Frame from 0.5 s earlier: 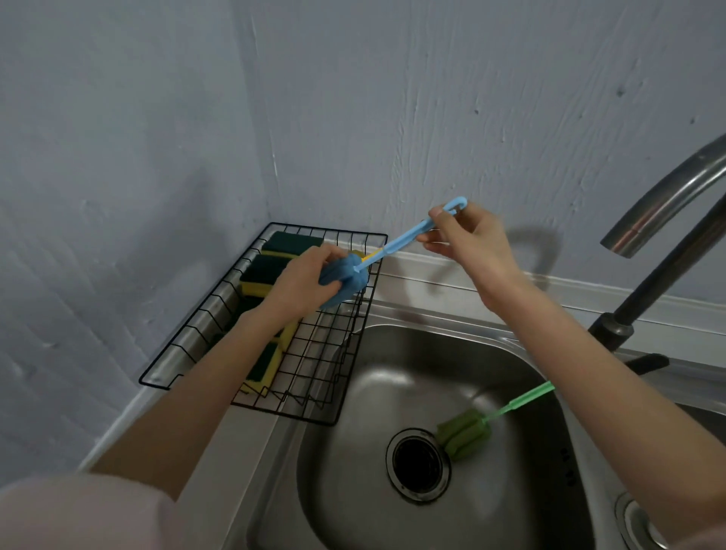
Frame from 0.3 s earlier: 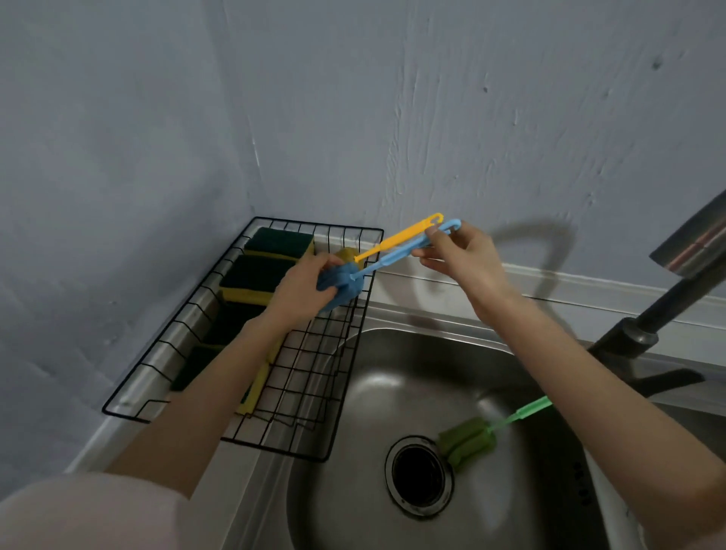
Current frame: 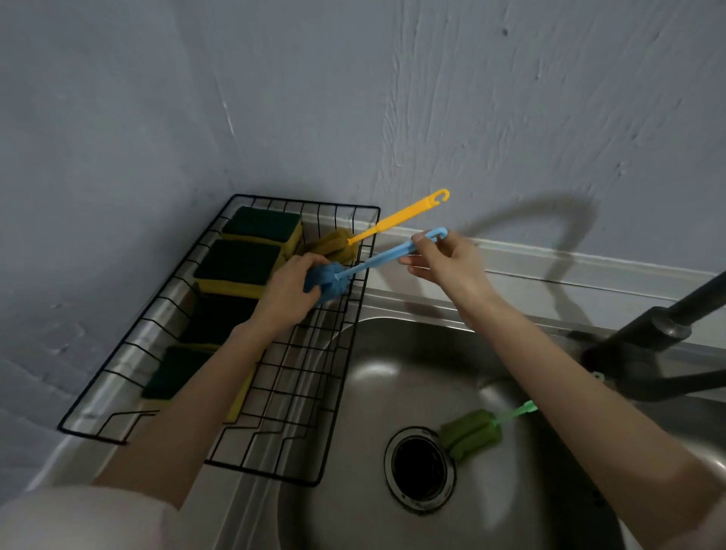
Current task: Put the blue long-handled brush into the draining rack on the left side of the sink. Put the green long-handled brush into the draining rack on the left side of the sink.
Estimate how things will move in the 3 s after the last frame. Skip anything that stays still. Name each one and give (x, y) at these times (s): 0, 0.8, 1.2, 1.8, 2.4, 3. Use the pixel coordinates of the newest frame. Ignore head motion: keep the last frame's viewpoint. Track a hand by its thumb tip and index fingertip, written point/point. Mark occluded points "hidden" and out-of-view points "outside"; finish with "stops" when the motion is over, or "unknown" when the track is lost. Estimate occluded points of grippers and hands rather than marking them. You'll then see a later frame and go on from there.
blue long-handled sponge brush: (369, 263) (400, 277) stops
green long-handled sponge brush: (507, 416) (507, 416) (507, 416) (518, 404) (528, 378) (403, 277)
left hand: (319, 286)/(324, 260) (402, 291)/(413, 272) (476, 395)/(480, 372) (480, 437)/(479, 401) (486, 420)/(478, 370) (338, 318)/(337, 261)
right hand: (417, 234)/(409, 239) (507, 315)/(498, 306) (533, 407)/(516, 409) (518, 393)/(514, 388) (543, 354)/(534, 371) (473, 239)/(466, 254)

